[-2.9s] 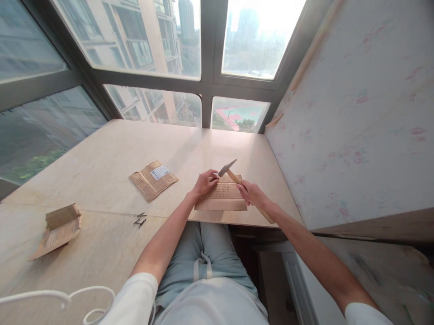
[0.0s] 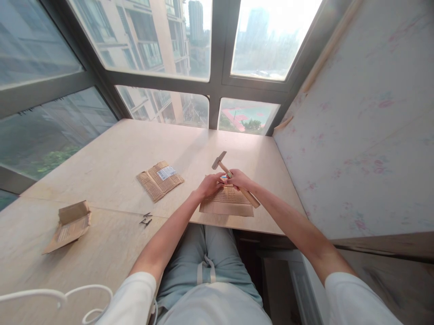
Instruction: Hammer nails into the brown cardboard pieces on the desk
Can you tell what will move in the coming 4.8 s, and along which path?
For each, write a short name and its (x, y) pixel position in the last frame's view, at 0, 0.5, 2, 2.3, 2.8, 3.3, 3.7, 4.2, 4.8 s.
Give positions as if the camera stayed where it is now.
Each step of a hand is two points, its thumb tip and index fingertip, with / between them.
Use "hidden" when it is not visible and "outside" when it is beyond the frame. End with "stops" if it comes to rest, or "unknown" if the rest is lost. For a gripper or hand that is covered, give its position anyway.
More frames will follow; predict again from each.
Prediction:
wooden-handled hammer: (233, 180) (233, 178) (234, 179) (234, 180) (235, 178) (234, 177) (235, 177) (240, 174) (248, 189)
right hand: (224, 183)/(228, 178) (223, 183)/(227, 178) (225, 187)/(229, 179) (226, 188)/(228, 181) (226, 187)/(228, 178) (225, 186)/(227, 177) (225, 186)/(228, 177) (230, 171)/(234, 176) (247, 191)/(252, 198)

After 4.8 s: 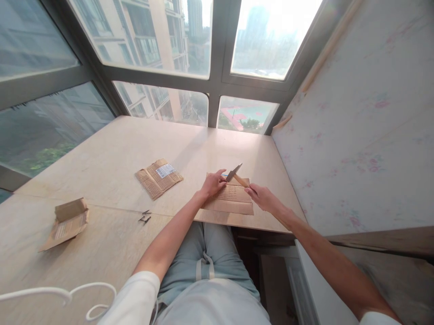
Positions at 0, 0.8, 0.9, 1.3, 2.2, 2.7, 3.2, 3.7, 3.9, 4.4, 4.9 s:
left hand: (226, 183)/(227, 170) (225, 184)/(228, 172) (225, 183)/(228, 172) (225, 183)/(229, 174) (223, 185)/(228, 177) (222, 185)/(220, 175) (222, 183)/(223, 182) stops

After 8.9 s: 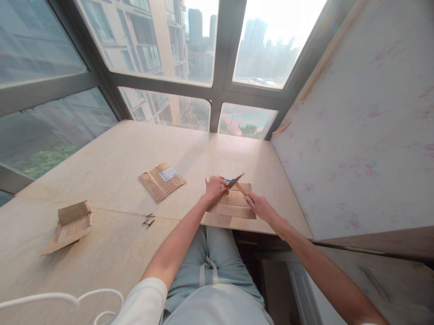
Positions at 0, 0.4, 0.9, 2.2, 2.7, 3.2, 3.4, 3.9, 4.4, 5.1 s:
wooden-handled hammer: (249, 197) (248, 196) (248, 196) (266, 207) (260, 225) (248, 227) (249, 226) (265, 229) (274, 233) (268, 224)
small dark nail: hidden hidden hidden hidden hidden (144, 222) (144, 220) (182, 193) (226, 176) (230, 185)
left hand: (229, 188)/(229, 188) (228, 188)/(229, 188) (228, 189)/(229, 188) (196, 183)/(197, 177) (145, 225)/(144, 218) (144, 225)/(146, 222) (141, 225)/(145, 220) (186, 196)/(185, 194) (228, 178)/(229, 177) (230, 186)/(235, 186)
right hand: (246, 197)/(248, 203) (245, 197)/(249, 203) (245, 197)/(248, 204) (260, 202)/(265, 211) (256, 220)/(255, 228) (243, 222)/(243, 227) (245, 221)/(244, 227) (262, 225)/(257, 229) (271, 226)/(266, 232) (265, 218)/(260, 225)

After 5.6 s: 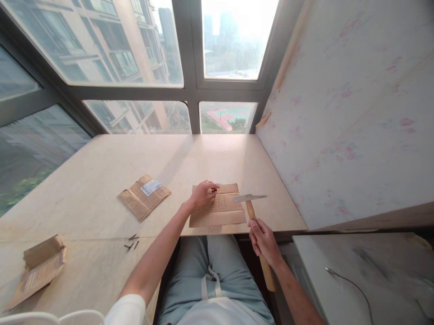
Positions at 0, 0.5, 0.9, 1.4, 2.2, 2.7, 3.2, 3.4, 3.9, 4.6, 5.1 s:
wooden-handled hammer: (256, 227) (251, 219) (235, 198) (235, 198) (235, 198) (233, 199) (236, 199) (235, 200) (236, 199) (236, 217) (237, 222)
left hand: (215, 192)/(220, 190) (215, 192)/(220, 189) (216, 193)/(217, 191) (214, 193)/(219, 187) (213, 193)/(217, 184) (213, 193)/(217, 185) (212, 193)/(215, 186) (211, 193)/(214, 186) (209, 194)/(212, 185) (129, 254)/(128, 249) (131, 249)/(130, 251)
right hand: (252, 222)/(249, 229) (247, 214)/(248, 224) (234, 200)/(234, 204) (233, 200)/(236, 206) (232, 200)/(237, 206) (231, 201)/(236, 208) (234, 201)/(238, 208) (232, 202)/(236, 209) (233, 199)/(238, 207) (228, 213)/(234, 221) (230, 218)/(233, 223)

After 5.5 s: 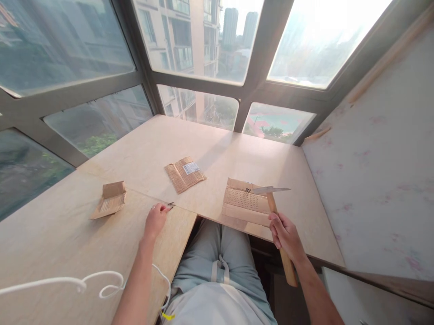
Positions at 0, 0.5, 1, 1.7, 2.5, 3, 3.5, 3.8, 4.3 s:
wooden-handled hammer: (277, 222) (286, 224) (295, 229) (289, 225) (287, 222) (286, 222) (282, 218) (278, 205) (271, 203)
small dark nail: (167, 207) (229, 182) (254, 185) (250, 188) stops
left hand: (167, 208)/(166, 211) (231, 185)/(230, 182) (255, 187)/(258, 187) (252, 190)/(254, 190) (251, 189)/(254, 190) (252, 189)/(253, 189) (251, 189)/(254, 190) (251, 190)/(254, 184) (250, 191)/(254, 182)
right hand: (272, 215)/(270, 222) (282, 218)/(279, 225) (291, 221)/(285, 228) (286, 217)/(282, 224) (284, 217)/(282, 226) (282, 217)/(279, 224) (279, 214)/(277, 222) (274, 205)/(274, 212) (269, 204)/(268, 210)

